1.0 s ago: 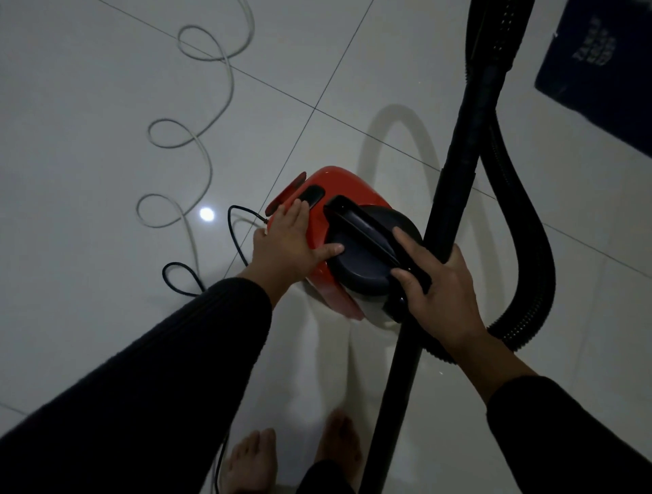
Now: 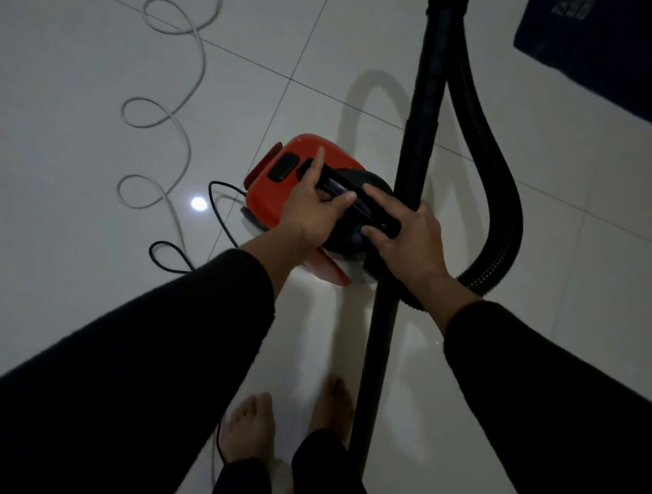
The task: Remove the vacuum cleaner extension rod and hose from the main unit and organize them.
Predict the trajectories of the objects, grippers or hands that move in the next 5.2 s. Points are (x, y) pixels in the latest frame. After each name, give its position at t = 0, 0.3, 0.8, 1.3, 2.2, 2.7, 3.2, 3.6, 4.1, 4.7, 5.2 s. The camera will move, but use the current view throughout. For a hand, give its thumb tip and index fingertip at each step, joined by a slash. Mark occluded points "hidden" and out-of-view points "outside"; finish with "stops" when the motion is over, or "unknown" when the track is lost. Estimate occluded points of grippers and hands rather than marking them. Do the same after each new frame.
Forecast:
red and black vacuum cleaner unit: (321, 209) (327, 227) (603, 118) outside outside outside outside outside stops
black extension rod with hose: (412, 173) (414, 178) outside outside outside outside outside outside outside outside outside
left hand: (351, 197)/(319, 150) (351, 212)/(314, 168) outside outside outside outside outside outside outside outside outside
right hand: (367, 225)/(370, 177) (372, 240)/(365, 194) outside outside outside outside outside outside outside outside outside

